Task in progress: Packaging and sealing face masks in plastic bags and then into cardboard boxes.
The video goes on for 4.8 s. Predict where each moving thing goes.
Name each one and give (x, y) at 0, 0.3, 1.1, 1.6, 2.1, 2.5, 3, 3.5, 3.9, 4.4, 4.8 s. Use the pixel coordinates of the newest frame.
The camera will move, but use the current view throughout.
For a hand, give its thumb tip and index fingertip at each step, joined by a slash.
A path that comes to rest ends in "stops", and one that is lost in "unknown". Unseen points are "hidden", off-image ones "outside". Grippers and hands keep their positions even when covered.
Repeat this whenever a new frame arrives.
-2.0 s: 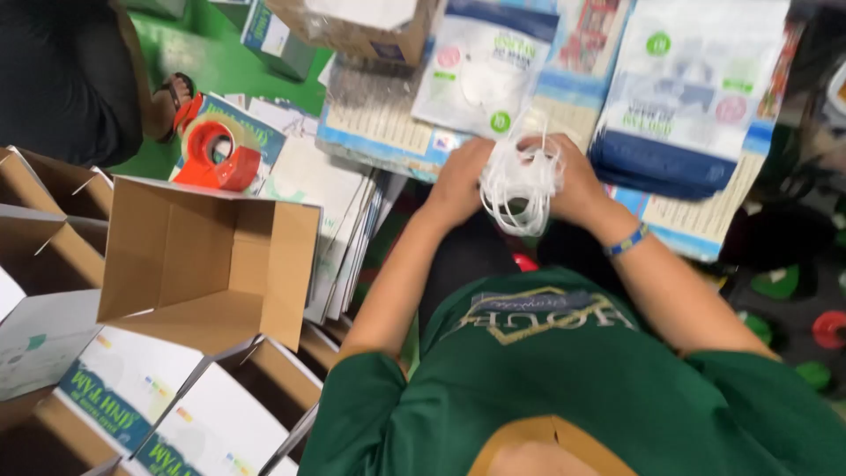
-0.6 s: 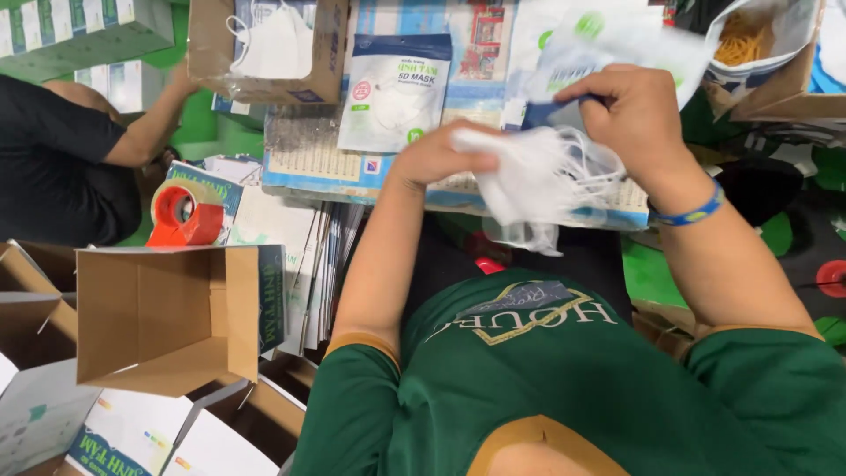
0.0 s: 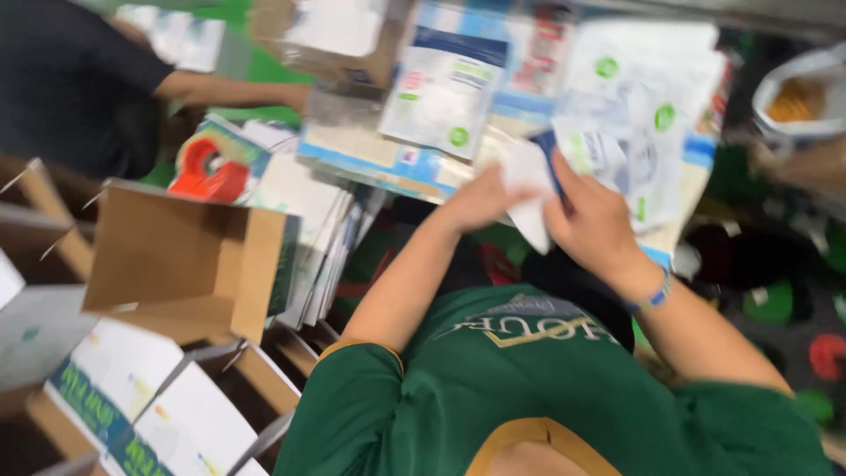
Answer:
stack of white face masks: (529, 189) (564, 203) hidden hidden hidden hidden hidden hidden hidden hidden hidden
stack of white face masks: hidden hidden hidden hidden hidden hidden outside outside outside (486, 184) (469, 190)
white and navy mask bag: (601, 165) (590, 139) (566, 294) (567, 256) (531, 221) (444, 79) (443, 60) (452, 70) stops
left hand: (536, 191)/(542, 182) (552, 205)/(569, 181) (534, 293)/(529, 297) (548, 247)/(541, 237) (505, 176)/(513, 170) (483, 126)/(482, 80) (486, 85)/(479, 46) outside outside (471, 184)/(468, 133) (463, 181)/(455, 147)
right hand: (553, 202)/(556, 155) (600, 192)/(603, 151) (572, 279)/(564, 261) (581, 239)/(583, 232) (618, 202)/(611, 197) (613, 226)/(606, 211) outside outside outside (502, 197)/(490, 152) (464, 199)/(470, 161)

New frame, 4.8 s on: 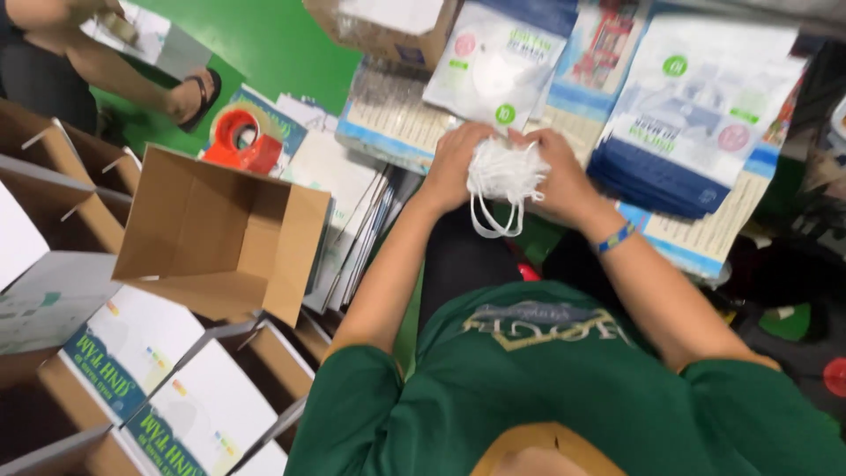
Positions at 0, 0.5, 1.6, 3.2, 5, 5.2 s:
stack of white face masks: (505, 178) (555, 191) (640, 247) hidden hidden hidden
white and navy mask bag: (694, 126) (694, 126) (700, 103) (614, 305) (506, 48) (495, 38)
left hand: (499, 168)/(494, 131) (520, 201)/(532, 182) (633, 239)/(641, 214) (581, 315)/(592, 315) (477, 111)/(508, 54) (472, 131)/(500, 59)
right hand: (499, 187)/(509, 147) (560, 218)/(559, 179) (685, 158)/(693, 153) (600, 298)/(590, 264) (825, 362)/(832, 290) (674, 328)/(710, 286)

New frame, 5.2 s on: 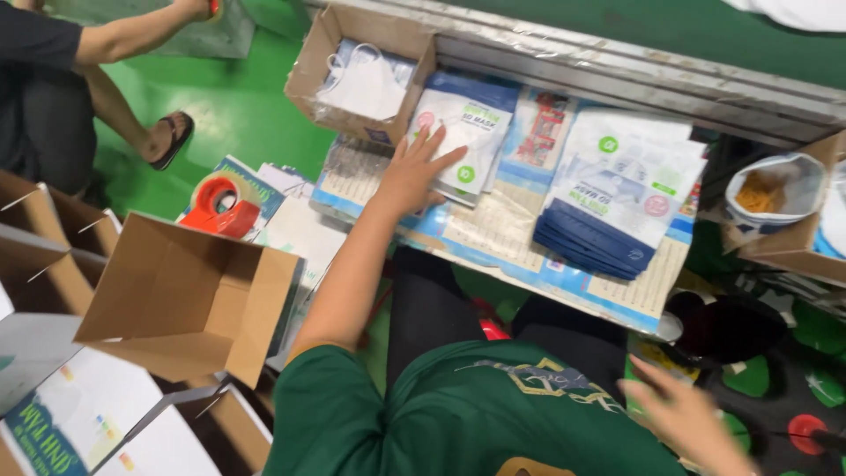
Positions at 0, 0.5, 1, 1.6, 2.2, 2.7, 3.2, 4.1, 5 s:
stack of white face masks: (796, 11) (796, 11) (796, 11) outside outside (515, 167) (475, 273) (542, 272) (522, 305)
white and navy mask bag: (619, 192) (619, 192) (619, 192) (619, 192) (619, 192) (619, 192) (619, 192) (581, 148) (551, 212)
left hand: (440, 206)/(463, 151) (460, 206)/(463, 154) (467, 198)/(452, 162) (476, 192)/(465, 168) outside (522, 193)/(478, 116) (488, 259)/(479, 219) (511, 261)/(504, 245) (516, 320)/(514, 310)
right hand: (625, 389)/(653, 349) (591, 307)/(596, 293) (618, 372)/(619, 367) (818, 9)/outside (607, 6)/outside (559, 193)/(552, 149) (487, 263)/(493, 242) (577, 160)/(576, 152) (555, 235)/(554, 222)

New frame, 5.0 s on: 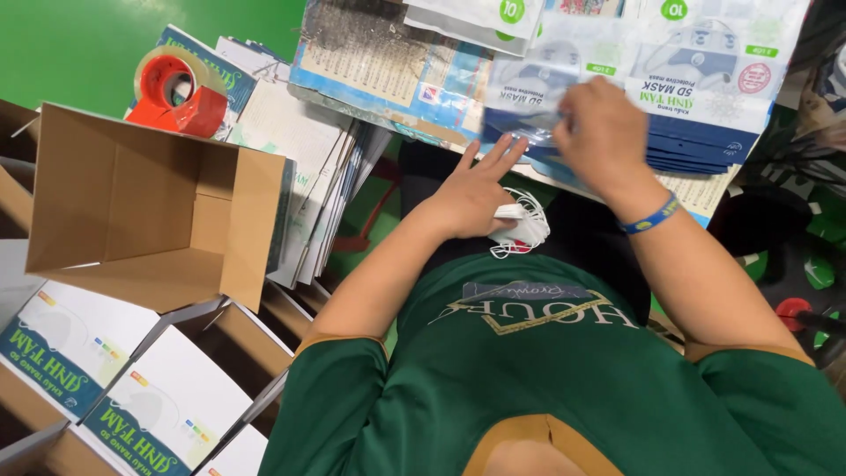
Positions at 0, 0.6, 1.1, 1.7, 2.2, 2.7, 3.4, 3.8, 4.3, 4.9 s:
stack of white face masks: (520, 222) (478, 187) (462, 148) hidden hidden hidden hidden hidden hidden hidden
white and navy mask bag: (555, 93) (597, 114) (556, 98) (543, 255) (542, 207) (543, 211) (552, 209) (554, 205) (517, 185) outside
left hand: (509, 227)/(507, 215) (474, 169)/(492, 135) (479, 156)/(489, 139) (531, 273)/(532, 273) (525, 240)/(533, 223) (527, 209)/(523, 197) (541, 199)/(535, 189) (547, 201)/(545, 179) (512, 136)/(505, 128) outside
right hand: (561, 123)/(561, 105) (536, 133)/(524, 116) (499, 167)/(500, 115) (535, 266)/(523, 242) (542, 225)/(541, 203) (556, 209)/(554, 197) (570, 197)/(564, 187) (581, 201)/(568, 185) (566, 154)/(564, 129) outside

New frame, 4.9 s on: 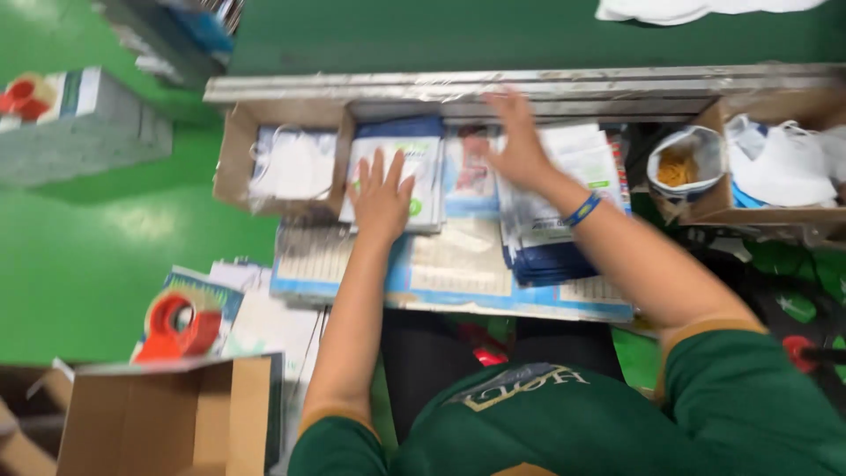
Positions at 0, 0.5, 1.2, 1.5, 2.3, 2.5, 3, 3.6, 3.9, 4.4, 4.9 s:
stack of white face masks: (654, 9) outside outside (537, 185) (467, 322) (505, 322) (628, 349) (609, 361) (576, 332) (504, 338) (514, 342)
white and navy mask bag: (568, 205) (568, 205) (568, 205) (568, 205) (568, 205) (568, 205) (560, 202) (584, 217) (576, 239) (570, 221) (565, 237)
left hand: (413, 180)/(401, 151) (501, 114)/(483, 83) (513, 61)/(457, 0) (462, 246)/(390, 178) (432, 309)/(415, 270) (447, 334)/(445, 308) (566, 335)/(571, 316) (559, 334)/(564, 323) (527, 290)/(539, 262) (487, 287)/(485, 267) (504, 292)/(509, 268)
right hand: (477, 133)/(505, 84) (591, 13)/outside outside (489, 247)/(462, 216) (456, 311)/(452, 290) (495, 326)/(488, 300) (593, 263)/(588, 248) (577, 253)/(561, 244) (571, 260)/(558, 245) (541, 275)/(531, 242) (539, 271)/(529, 248)

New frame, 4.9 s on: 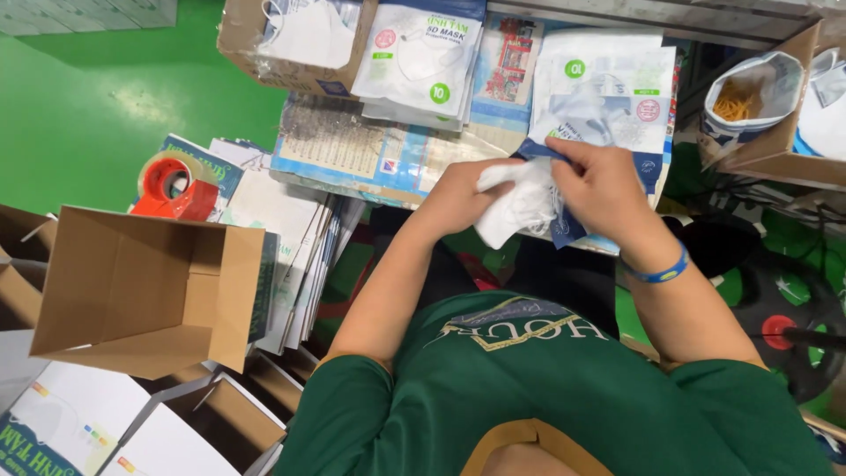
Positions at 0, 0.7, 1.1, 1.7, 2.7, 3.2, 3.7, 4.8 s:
stack of white face masks: (518, 198) (509, 194) (528, 191) (503, 183) hidden hidden hidden hidden
white and navy mask bag: (588, 152) (571, 127) (601, 133) (608, 147) (534, 276) (492, 222) (454, 52) hidden
stack of filled mask bags: (420, 59) (420, 59) (420, 59) (420, 59) (420, 59) (420, 59) hidden (450, 138)
left hand: (513, 186)/(523, 162) (505, 179)/(503, 171) (516, 178)/(527, 159) (509, 178)/(516, 162) (488, 277)/(492, 261) (466, 189)/(456, 174) outside/(416, 12) (429, 210)/(358, 130)
right hand: (555, 166)/(550, 141) (526, 163)/(517, 149) (558, 147)/(545, 133) (524, 180)/(525, 150) (513, 271)/(505, 254) (505, 177)/(507, 181) outside/(507, 6) (449, 200)/(442, 160)

